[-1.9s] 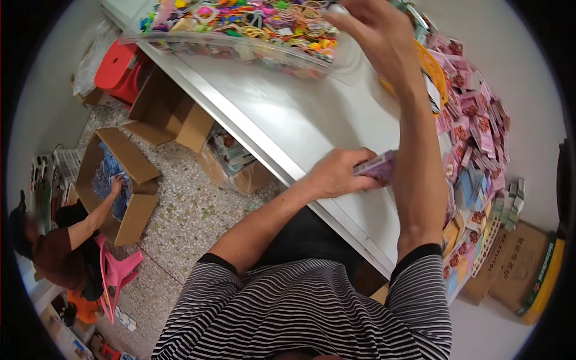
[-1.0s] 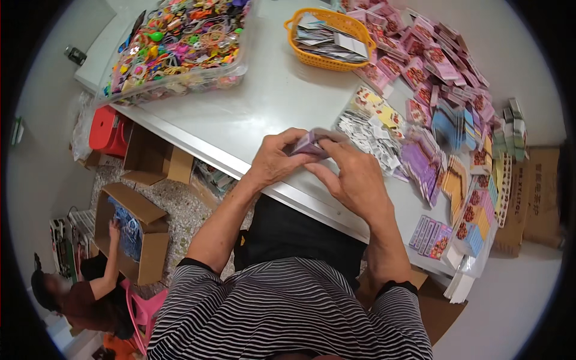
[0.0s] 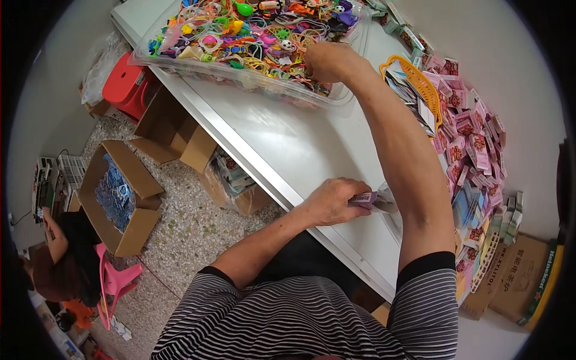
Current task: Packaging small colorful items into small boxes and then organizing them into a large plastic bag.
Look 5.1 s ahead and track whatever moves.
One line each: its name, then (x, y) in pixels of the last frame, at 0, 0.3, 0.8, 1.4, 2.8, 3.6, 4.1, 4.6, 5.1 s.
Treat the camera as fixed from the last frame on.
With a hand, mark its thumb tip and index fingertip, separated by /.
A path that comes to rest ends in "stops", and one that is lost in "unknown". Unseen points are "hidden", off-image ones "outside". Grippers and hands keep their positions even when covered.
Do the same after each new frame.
purple printed small box: (367, 200) (368, 198) (374, 197) (364, 191) (345, 204) (360, 204) (355, 210) (360, 209) (352, 209)
small yellow toy: hidden (307, 46) (325, 45) (389, 196) hidden hidden hidden hidden hidden
left hand: (368, 214)/(367, 195) (367, 214)/(367, 194) (368, 213)/(367, 192) (361, 207)/(361, 188) (342, 218)/(355, 195) (363, 201)/(364, 195) (362, 207)/(363, 201) (362, 210)/(363, 203) (341, 208)/(349, 200)
right hand: (328, 79)/(321, 70) (318, 59)/(316, 59) (332, 53)/(333, 49) (396, 203)/(398, 194) (367, 214)/(362, 201) (380, 196)/(374, 189) (365, 199)/(363, 201) (368, 202)/(363, 200) (366, 216)/(365, 206)

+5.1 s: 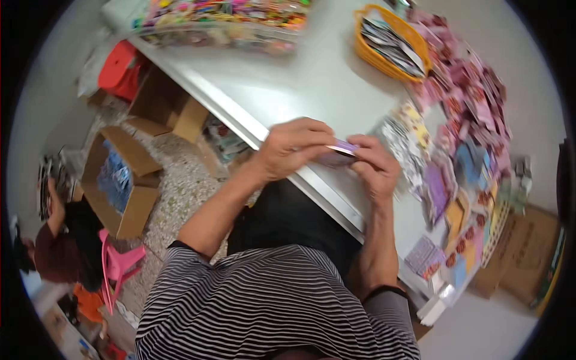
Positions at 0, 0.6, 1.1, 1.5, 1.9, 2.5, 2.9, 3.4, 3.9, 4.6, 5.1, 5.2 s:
purple printed small box: (337, 153) (342, 155) (347, 161) (348, 163) (346, 164) (379, 190) (455, 271) (432, 267) (433, 270) (435, 266) (445, 265) (445, 265)
left hand: (324, 151)/(331, 140) (328, 159)/(333, 145) (327, 165)/(338, 154) (326, 166)/(336, 157) (324, 170)/(336, 161) (343, 176)/(348, 165) (436, 252)/(432, 246) (431, 264)/(416, 245) (426, 268)/(413, 241) (424, 273)/(425, 251) (389, 226)/(391, 214) (385, 206)/(384, 197)
right hand: (355, 162)/(352, 150) (349, 165)/(351, 153) (350, 172)/(353, 162) (351, 170)/(352, 162) (345, 176)/(350, 165) (341, 202)/(381, 184) (440, 274)/(455, 274) (438, 268)/(437, 265) (438, 265)/(428, 260) (439, 263)/(431, 257) (467, 262)/(469, 256) (473, 249)/(475, 241)

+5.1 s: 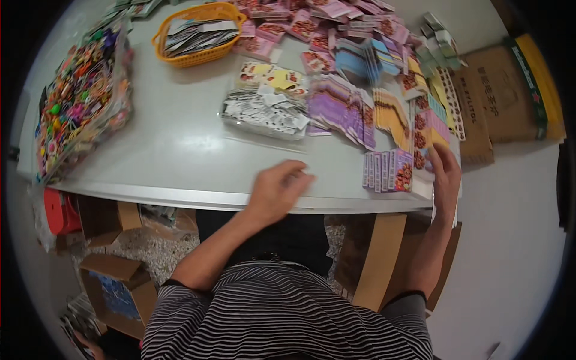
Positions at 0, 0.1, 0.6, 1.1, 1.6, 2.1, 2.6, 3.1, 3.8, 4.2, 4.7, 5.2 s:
purple printed small box: (368, 124) (368, 124) (369, 124) (387, 90) (263, 216) (261, 237) (257, 239) (258, 219) (258, 230) (257, 253) (256, 262) (255, 264)
left hand: (310, 181)/(307, 169) (292, 167)/(288, 159) (289, 168)/(285, 160) (289, 168)/(283, 156) (275, 214)/(280, 168) (273, 254)/(281, 189) (255, 236)/(257, 219) (252, 218)/(244, 201) (246, 232)/(236, 204) (242, 247)/(239, 230) (241, 254)/(242, 241) (241, 256)/(244, 247)
right hand: (431, 150)/(430, 142) (423, 134)/(422, 124) (366, 117)/(376, 111) (390, 98)/(395, 78) (282, 234)/(282, 193) (278, 242)/(277, 220) (271, 224)/(277, 192) (272, 210)/(274, 182) (267, 225)/(271, 198) (261, 245)/(263, 234) (267, 252)/(261, 244) (265, 251)/(256, 244)

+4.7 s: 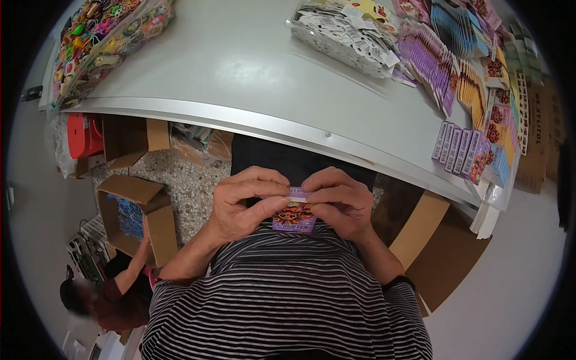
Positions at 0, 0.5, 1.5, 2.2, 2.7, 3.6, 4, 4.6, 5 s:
purple printed small box: (294, 211) (292, 214) (292, 214) (224, 77) (245, 38) (253, 43) (257, 43) (247, 40) (249, 38)
left hand: (280, 200)/(284, 184) (279, 203)/(286, 191) (282, 218)/(284, 203) (228, 69)/(226, 59) (243, 27)/(240, 26) (252, 39)/(248, 27) (257, 43)/(253, 31) (247, 41)/(242, 30) (251, 40)/(246, 29)
right hand: (312, 203)/(308, 192) (309, 202)/(302, 191) (305, 221)/(301, 202) (307, 103)/(300, 81) outside outside outside outside (385, 9)/(380, 2)

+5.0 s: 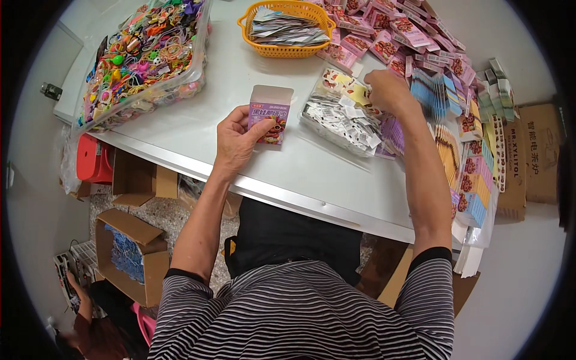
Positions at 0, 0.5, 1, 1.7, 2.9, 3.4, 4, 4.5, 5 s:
purple printed small box: (268, 119) (273, 119) (274, 118) (279, 116) (277, 123) (278, 125) (277, 124) (284, 112) (276, 109)
small soccer ball trinket: hidden hidden hidden (148, 65) hidden hidden (159, 74) (172, 46) (282, 79)
small yellow sticker: (364, 90) (370, 90) (273, 92) hidden hidden hidden hidden hidden hidden
left hand: (271, 121)/(266, 109) (273, 120)/(270, 109) (276, 121)/(273, 108) (283, 127)/(281, 116) (287, 128)/(286, 116) (285, 128)/(285, 115) (286, 127)/(284, 113) (285, 127)/(283, 117) (279, 121)/(276, 109)
right hand: (375, 91)/(371, 84) (376, 90)/(377, 86) (279, 93)/(284, 88) (163, 51)/(163, 44) (171, 68)/(172, 65) (161, 72)/(167, 65) (164, 75)/(159, 75) (171, 45)/(180, 44) (285, 83)/(290, 77)

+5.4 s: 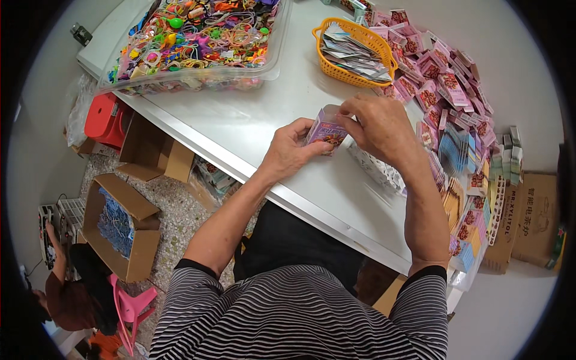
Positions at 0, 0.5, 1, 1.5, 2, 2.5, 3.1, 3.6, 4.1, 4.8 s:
right hand: (344, 121)/(347, 115) (347, 124)/(341, 109) (343, 137)/(341, 125) (381, 121)/(378, 106) (397, 151)/(389, 133) (403, 138)/(401, 132) (370, 129)/(366, 120) (397, 162)/(397, 149) (400, 144)/(400, 141) (408, 128)/(408, 118)

